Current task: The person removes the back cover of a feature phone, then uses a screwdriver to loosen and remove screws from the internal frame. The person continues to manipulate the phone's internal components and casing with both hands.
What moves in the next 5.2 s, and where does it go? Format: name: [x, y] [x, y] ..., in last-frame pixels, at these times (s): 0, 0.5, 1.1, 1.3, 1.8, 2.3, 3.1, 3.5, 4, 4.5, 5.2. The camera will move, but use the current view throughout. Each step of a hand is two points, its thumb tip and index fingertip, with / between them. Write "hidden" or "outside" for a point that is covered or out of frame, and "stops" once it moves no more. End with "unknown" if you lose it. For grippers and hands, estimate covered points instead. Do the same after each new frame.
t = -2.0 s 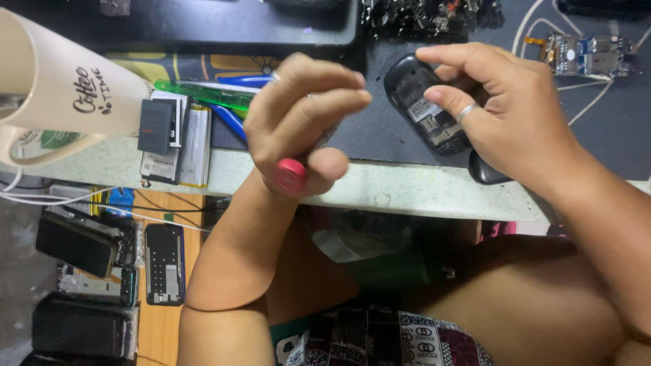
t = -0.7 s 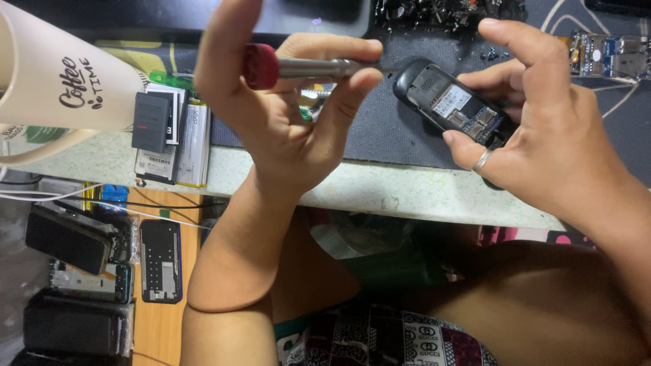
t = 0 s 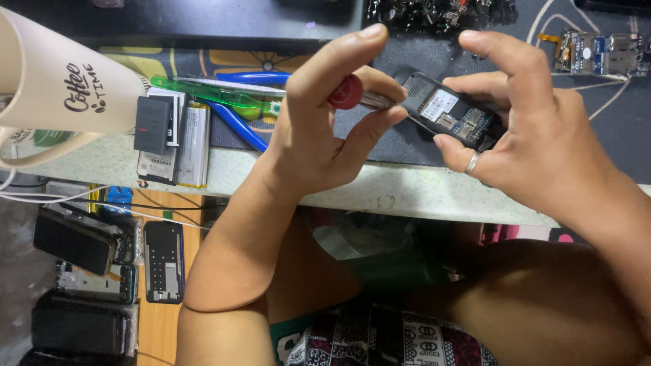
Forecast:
black feature phone: [448, 112] [448, 100] [440, 107] [439, 107] [442, 97] [441, 96] [437, 101] [422, 115] [410, 125] stops
red-capped silver screwdriver: [366, 99] [340, 98] [351, 91] [356, 91] [357, 97] [355, 100] [356, 101] [345, 98] [248, 50] [189, 58] [205, 81]
left hand: [398, 112]/[353, 51] [390, 101]/[341, 41] [388, 91]/[344, 38] [388, 91]/[346, 43] [389, 96]/[345, 47] [391, 101]/[345, 48] [391, 103]/[343, 50] [379, 94]/[327, 46] [283, 58]/[204, 22] [230, 45]/outside [159, 70]/[158, 55]
right hand: [441, 144]/[479, 38] [456, 123]/[477, 46] [441, 150]/[440, 100] [444, 143]/[438, 101] [438, 128]/[443, 93] [440, 123]/[448, 84] [441, 127]/[446, 100] [429, 150]/[438, 128] [428, 129]/[448, 115] [419, 104]/[426, 100] [418, 109]/[444, 106]

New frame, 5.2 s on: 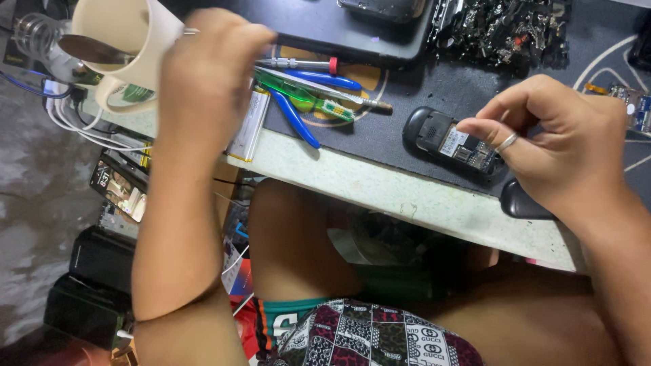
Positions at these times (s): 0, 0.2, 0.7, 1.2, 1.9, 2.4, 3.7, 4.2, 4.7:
black feature phone: [453, 142] [453, 142] [453, 142] [453, 142] [446, 135] [448, 123] [475, 119] [480, 105] [494, 95]
metal craft knife with ribbed handle: [328, 91] [328, 91] [328, 91] [375, 100] [384, 45] [397, 26] [377, 98] [372, 90] [371, 96]
green toothbrush: [290, 94] [290, 94] [287, 91] [274, 77] [301, 78] stops
black phone front cover: hidden hidden hidden hidden hidden hidden [478, 121] [484, 106] hidden
left hand: [256, 51]/[264, 37] [227, 56]/[223, 53] [318, 131]/[322, 120] [359, 111]/[362, 106] [370, 28]/[364, 4] [411, 50]/[402, 41] [433, 106]/[425, 85] [430, 92]/[417, 77] [431, 104]/[412, 83]
right hand: [467, 121]/[491, 122] [467, 129]/[502, 140] [464, 126]/[497, 135] [463, 124]/[496, 131] [438, 159]/[451, 116] [453, 142]/[455, 109] [477, 152]/[467, 92] [510, 131]/[524, 62] [519, 107]/[554, 65]

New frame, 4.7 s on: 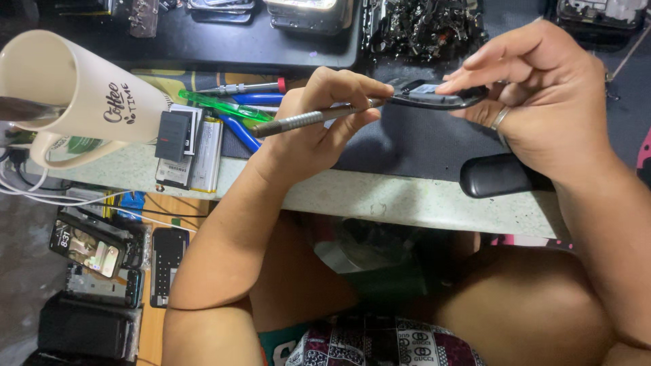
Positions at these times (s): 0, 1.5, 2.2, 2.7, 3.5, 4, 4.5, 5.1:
black feature phone: [435, 95] [430, 82] [442, 91] [439, 89] [432, 96] [428, 107] [428, 107] [430, 100]
metal craft knife with ribbed handle: [315, 117] [342, 75] [338, 83] [346, 93] [339, 102] [331, 52] [333, 50] [331, 63]
left hand: [377, 113]/[354, 97] [410, 85]/[386, 71] [410, 90]/[387, 75] [411, 86]/[390, 68] [407, 83]/[387, 69] [393, 67]/[372, 53] [395, 66]/[374, 50] [403, 74]/[377, 61]
right hand: [457, 104]/[477, 63] [446, 99]/[464, 37] [464, 92]/[483, 41] [454, 90]/[482, 42] [439, 93]/[468, 57] [438, 101]/[465, 64] [437, 99]/[464, 62] [437, 92]/[468, 59]

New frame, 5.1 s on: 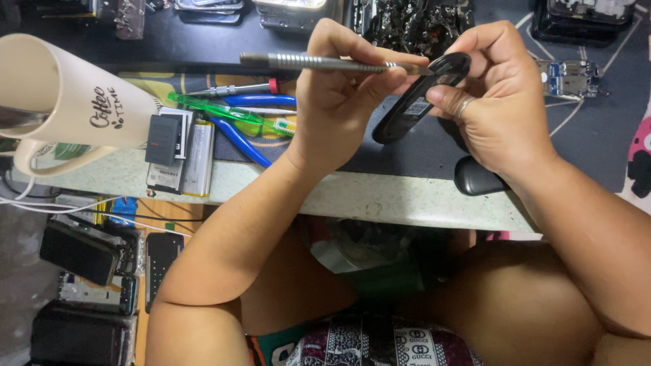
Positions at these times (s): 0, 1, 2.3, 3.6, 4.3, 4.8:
black feature phone: [420, 99] [416, 105] [420, 91] [429, 81] stops
metal craft knife with ribbed handle: [323, 63] [327, 61] [325, 84] [347, 127] [355, 155] [367, 175]
left hand: [394, 72]/[369, 60] [394, 76]/[367, 63] [397, 86]/[372, 72] [414, 105]/[388, 94] [415, 114]/[394, 108] [411, 131]/[406, 116]
right hand: [427, 91]/[456, 58] [425, 100]/[458, 62] [437, 78]/[476, 37] [448, 65]/[458, 46] [445, 68]/[456, 47] [441, 73]/[459, 48]

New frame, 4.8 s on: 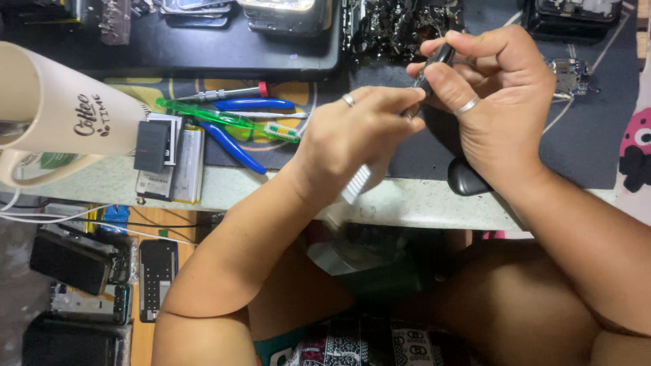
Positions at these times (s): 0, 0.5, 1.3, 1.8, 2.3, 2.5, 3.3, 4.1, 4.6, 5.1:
metal craft knife with ribbed handle: [361, 178] [346, 151] [334, 160] [344, 154] [347, 154] [350, 151] [392, 195] [354, 153] [347, 132] [354, 138]
left hand: [406, 131]/[401, 116] [412, 115]/[395, 108] [410, 119]/[385, 110] [412, 117]/[386, 110] [415, 118]/[390, 112] [413, 118]/[390, 116] [411, 137]/[409, 130] [415, 122]/[399, 117] [408, 115]/[384, 106] [412, 118]/[389, 111]
right hand: [437, 69]/[455, 43] [431, 81]/[450, 46] [434, 72]/[453, 42] [434, 69]/[452, 42] [435, 71]/[451, 43] [433, 70]/[452, 42] [432, 75]/[456, 45] [430, 77]/[462, 51] [436, 67]/[467, 41] [435, 69]/[467, 40]

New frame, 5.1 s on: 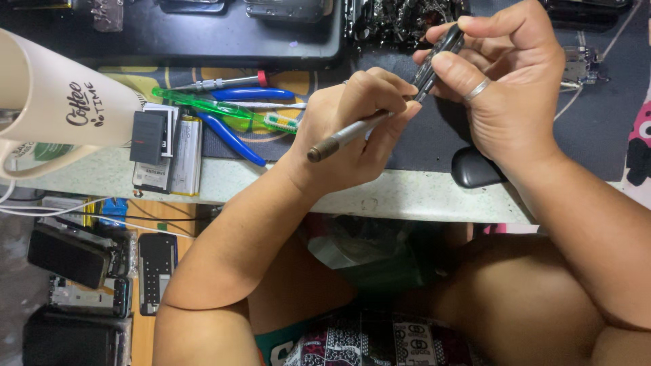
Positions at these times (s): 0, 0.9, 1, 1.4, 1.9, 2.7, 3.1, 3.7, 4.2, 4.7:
black feature phone: [432, 67] [433, 66] [433, 67] [432, 67] [434, 67] [431, 71] [429, 73] [426, 80] [429, 69] [413, 98]
metal craft knife with ribbed handle: [356, 130] [357, 137] [357, 136] [359, 129] [419, 203] [349, 131] [357, 155] [330, 181] [408, 111] [384, 83]
black phone front cover: hidden hidden hidden hidden hidden [426, 69] [424, 70] [419, 76] [418, 66] [397, 95]
left hand: [417, 109]/[394, 101] [419, 108]/[397, 100] [417, 108]/[397, 102] [414, 108]/[397, 103] [420, 147]/[408, 149] [405, 110]/[387, 109] [401, 130]/[388, 132] [388, 146]/[377, 148] [396, 129]/[383, 111] [405, 146]/[388, 71]
right hand: [441, 58]/[474, 28] [441, 57]/[472, 27] [442, 57]/[472, 28] [441, 57]/[471, 30] [438, 60]/[473, 31] [433, 68]/[467, 26] [432, 72]/[465, 27] [433, 75]/[458, 28] [430, 76]/[453, 29] [422, 121]/[427, 75]

